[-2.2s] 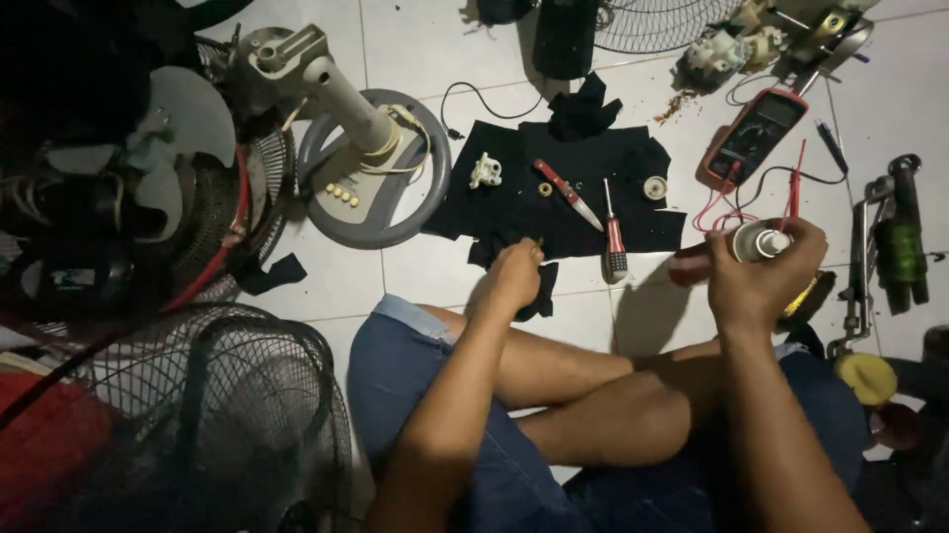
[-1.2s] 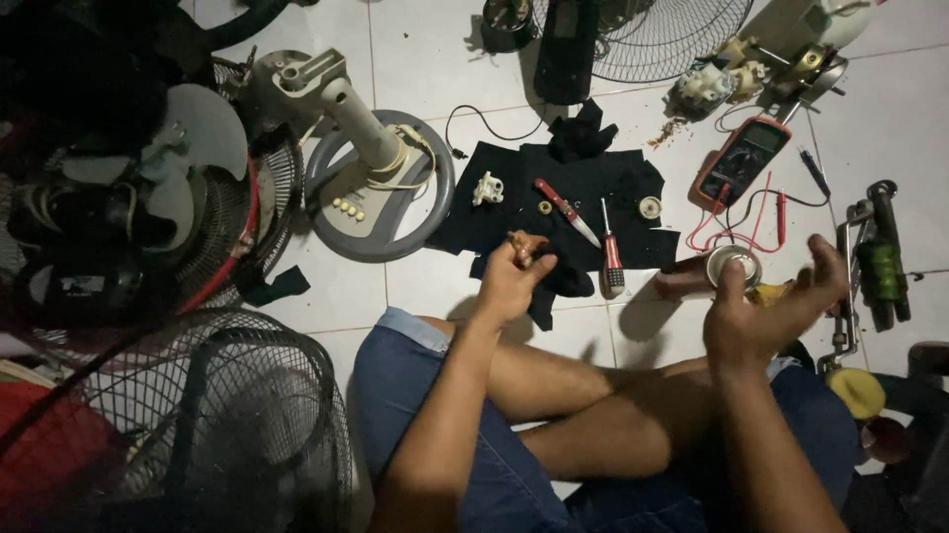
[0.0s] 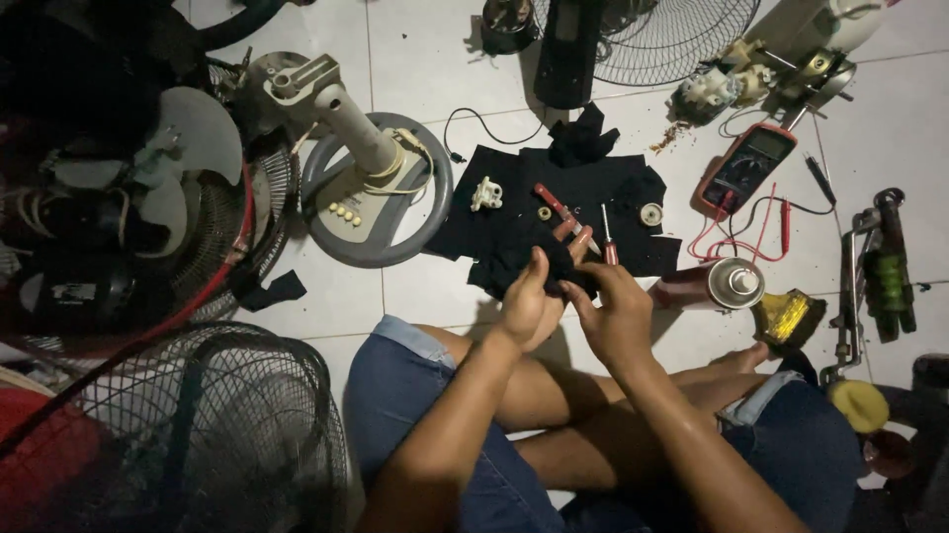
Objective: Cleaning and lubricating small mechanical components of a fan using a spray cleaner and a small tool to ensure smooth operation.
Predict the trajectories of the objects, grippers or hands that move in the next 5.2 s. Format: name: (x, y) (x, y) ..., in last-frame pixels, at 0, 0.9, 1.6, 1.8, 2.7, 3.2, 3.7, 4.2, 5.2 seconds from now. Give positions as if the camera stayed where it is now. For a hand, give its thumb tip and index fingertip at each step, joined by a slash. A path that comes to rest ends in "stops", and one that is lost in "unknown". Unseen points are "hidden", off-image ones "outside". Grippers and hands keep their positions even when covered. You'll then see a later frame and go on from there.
black wiping rag: (555, 269) (564, 262) (556, 266) (554, 273) (518, 257) (524, 250) (538, 248) (556, 260) (542, 266)
thin yellowish plastic shaft: hidden hidden (563, 258) (570, 257) (592, 253) (592, 252) (567, 269) (564, 264) (551, 287)
left hand: (532, 249)/(568, 221) (543, 235)/(552, 219) (542, 240)/(553, 238) (544, 241)/(552, 237) (504, 238)/(508, 232) (512, 237)/(511, 228) (526, 229)/(550, 214) (536, 238)/(560, 227) (527, 240)/(545, 258)
right hand: (560, 283)/(574, 270) (575, 278)/(570, 271) (578, 280)/(569, 270) (563, 288)/(566, 278) (626, 282)/(623, 270) (595, 267)/(591, 260) (566, 306)/(575, 304) (580, 290)/(575, 304) (552, 297)/(559, 313)

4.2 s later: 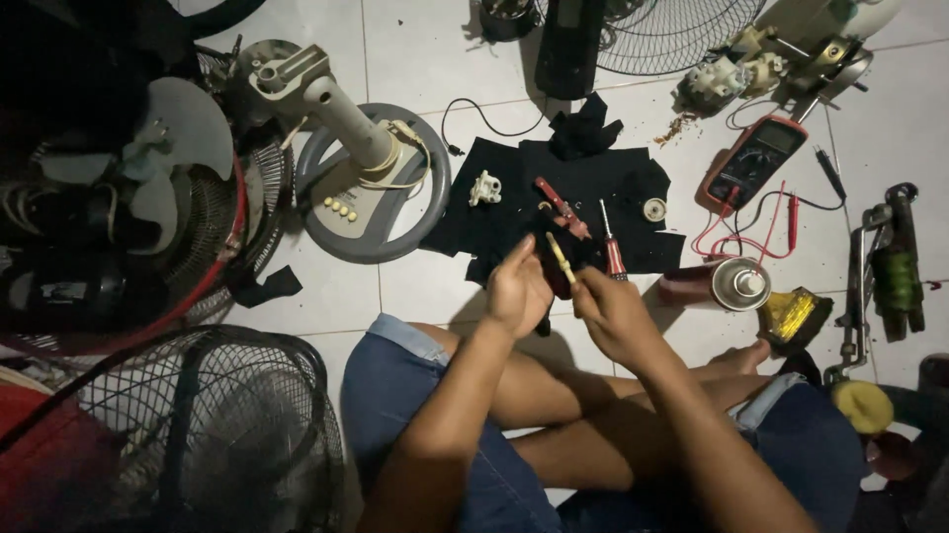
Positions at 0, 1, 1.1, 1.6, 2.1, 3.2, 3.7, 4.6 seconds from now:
black wiping rag: (550, 264) (538, 267) (535, 267) (503, 253) (562, 277) (553, 278) (581, 289) (577, 284)
thin yellowish plastic shaft: (560, 259) (547, 283) (541, 281) (564, 254) (552, 244) (565, 254) (561, 248) (559, 241)
left hand: (532, 234)/(556, 221) (522, 234)/(541, 253) (512, 233)/(534, 251) (479, 220)/(519, 212) (554, 275)/(576, 220) (528, 279)/(570, 228) (560, 263)/(591, 251) (575, 269)/(569, 294)
right hand: (577, 287)/(572, 301) (548, 294)/(556, 309) (546, 291)/(548, 309) (582, 281)/(565, 304) (575, 291)/(571, 274) (587, 291)/(588, 319) (584, 301)/(583, 310) (575, 298)/(577, 302)

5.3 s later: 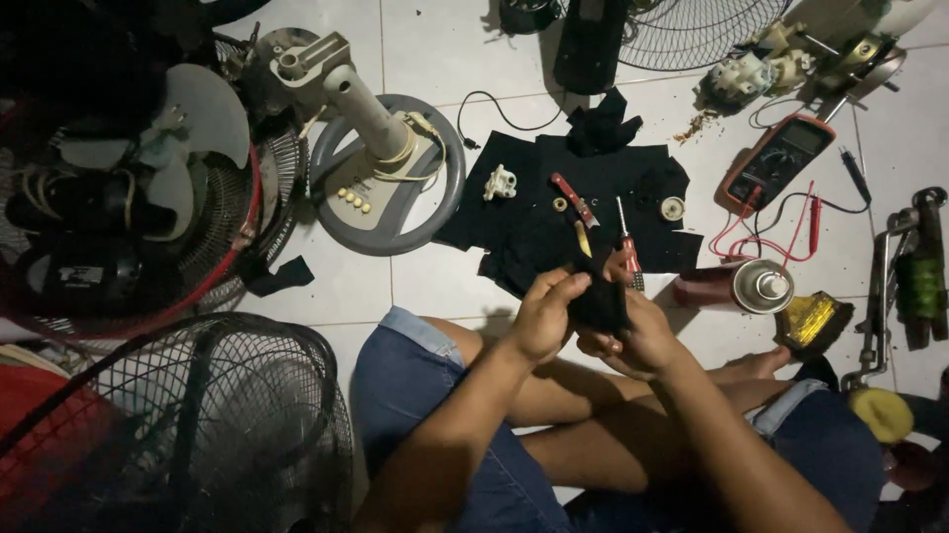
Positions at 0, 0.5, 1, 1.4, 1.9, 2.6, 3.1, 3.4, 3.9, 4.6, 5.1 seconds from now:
black wiping rag: (596, 302) (593, 297) (589, 295) (574, 297) (581, 303) (572, 294) (600, 292) (583, 286) (583, 301) (575, 284) (595, 292)
thin yellowish plastic shaft: (584, 243) (584, 242) (577, 241) (596, 254) (581, 247) (577, 246) (607, 252) (627, 257) (632, 252) (626, 258) (613, 265)
left hand: (598, 268)/(588, 291) (591, 269)/(592, 298) (583, 268)/(570, 299) (559, 268)/(566, 285) (605, 265)/(590, 298) (586, 261)/(591, 278) (611, 287)/(601, 305) (571, 260)/(567, 298) (601, 274)/(606, 296) (571, 276)/(588, 260) (589, 273)/(591, 250)
right hand: (603, 293)/(606, 318) (593, 287)/(585, 315) (586, 301)/(600, 317) (602, 286)/(585, 310) (592, 290)/(588, 300) (597, 278)/(594, 295) (621, 261)/(623, 256) (653, 237)/(644, 234) (653, 236)/(649, 228) (659, 238)/(653, 232) (622, 263)/(622, 254)

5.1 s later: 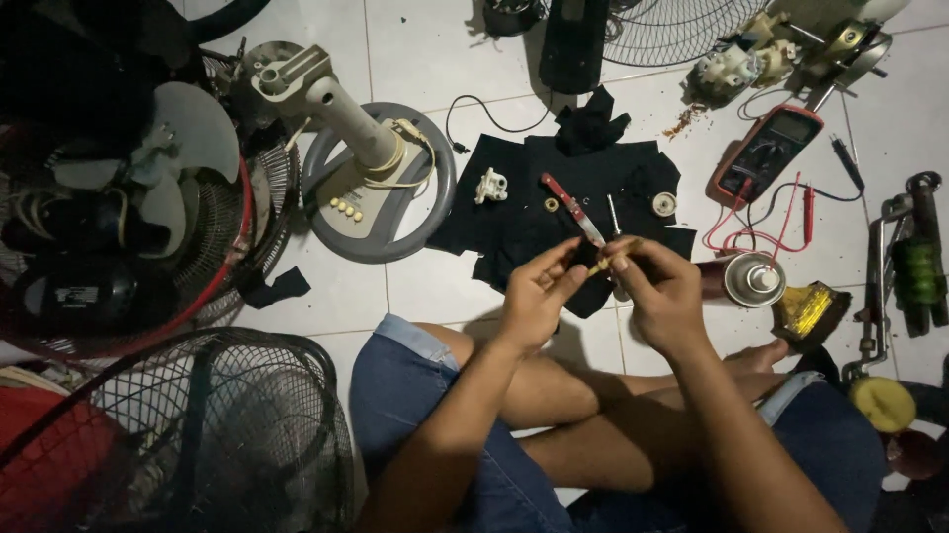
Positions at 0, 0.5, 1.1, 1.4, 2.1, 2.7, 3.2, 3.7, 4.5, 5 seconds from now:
black wiping rag: (586, 292) (576, 292) (570, 269) (568, 283) (561, 281) (577, 295) (577, 316) (568, 312) (582, 301) (590, 307)
thin yellowish plastic shaft: (601, 265) (600, 262) (584, 260) (576, 277) (584, 270) (586, 275) hidden hidden (594, 271) (608, 266)
left hand: (578, 274)/(580, 250) (577, 269)/(575, 267) (588, 274)/(586, 254) (563, 267)/(574, 257) (541, 259)/(559, 259) (585, 280)/(587, 264) (574, 280)/(589, 283) (572, 283)/(587, 285) (580, 272)/(588, 267) (578, 275)/(577, 262)
right hand: (610, 262)/(610, 253) (598, 267)/(589, 276) (588, 274)/(574, 271) (587, 284)/(576, 275) (592, 280)/(581, 270) (596, 286)/(583, 277) (596, 298)/(601, 329) (595, 295)/(591, 327) (601, 278)/(596, 265) (604, 292)/(594, 289)

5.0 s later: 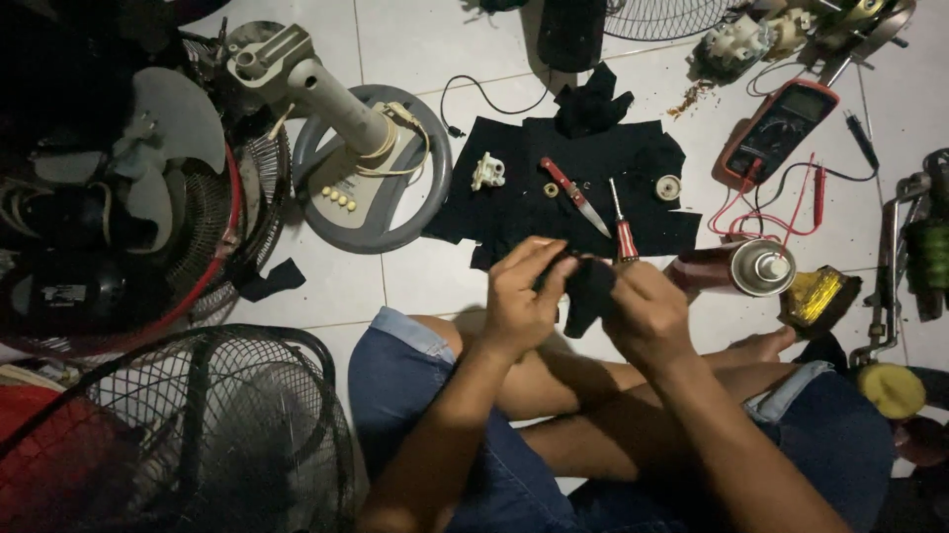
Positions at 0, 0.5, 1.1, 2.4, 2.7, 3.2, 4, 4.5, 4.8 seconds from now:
black wiping rag: (587, 293) (498, 258) stops
thin yellowish plastic shaft: (606, 251) (620, 247) (648, 264) (558, 231) (557, 225) (577, 234) (585, 234) (586, 249) (586, 251)
left hand: (575, 261)/(574, 247) (463, 205)/(470, 202) (542, 251)/(545, 247) (561, 246)/(568, 230) (560, 242)/(569, 223) (578, 253)/(574, 235) (588, 259)/(580, 242) (583, 267)/(585, 254) (579, 265)/(580, 254)
right hand: (602, 278)/(592, 275) (627, 256)/(626, 252) (665, 253)/(628, 258) (635, 205)/(630, 202) (645, 208)/(639, 205) (601, 236)/(608, 223) (590, 246)/(592, 237) (590, 266)/(595, 254) (584, 264)/(590, 248)

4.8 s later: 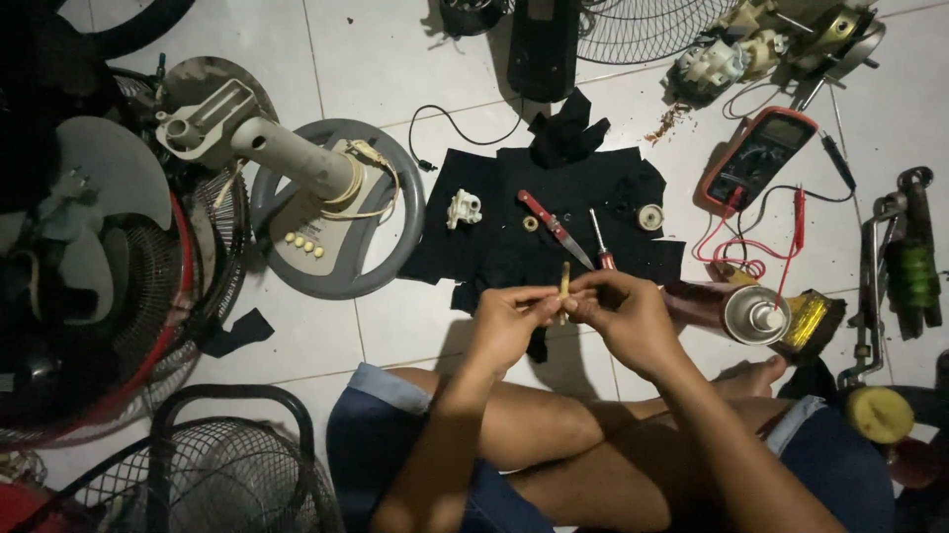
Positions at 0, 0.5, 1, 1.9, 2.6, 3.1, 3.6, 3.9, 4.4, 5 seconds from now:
thin yellowish plastic shaft: (565, 290) (548, 282) (540, 273) (539, 276) (543, 271) (547, 272) (549, 273) (550, 273) (534, 276) (527, 283)
left hand: (558, 303)/(557, 289) (546, 288)/(547, 283) (536, 276)/(542, 275) (533, 277)/(542, 277) (538, 276)/(540, 273) (543, 279)/(546, 276) (544, 283)/(545, 280) (547, 284)/(546, 279) (535, 276)/(540, 274) (517, 283)/(536, 281)
right hand: (565, 309)/(569, 289) (557, 301)/(558, 283) (642, 265)/(643, 258) (629, 266)/(636, 257) (560, 291)/(566, 264) (553, 291)/(567, 262) (551, 295)/(565, 270) (554, 295)/(566, 270) (610, 261)/(625, 250) (641, 259)/(637, 263)

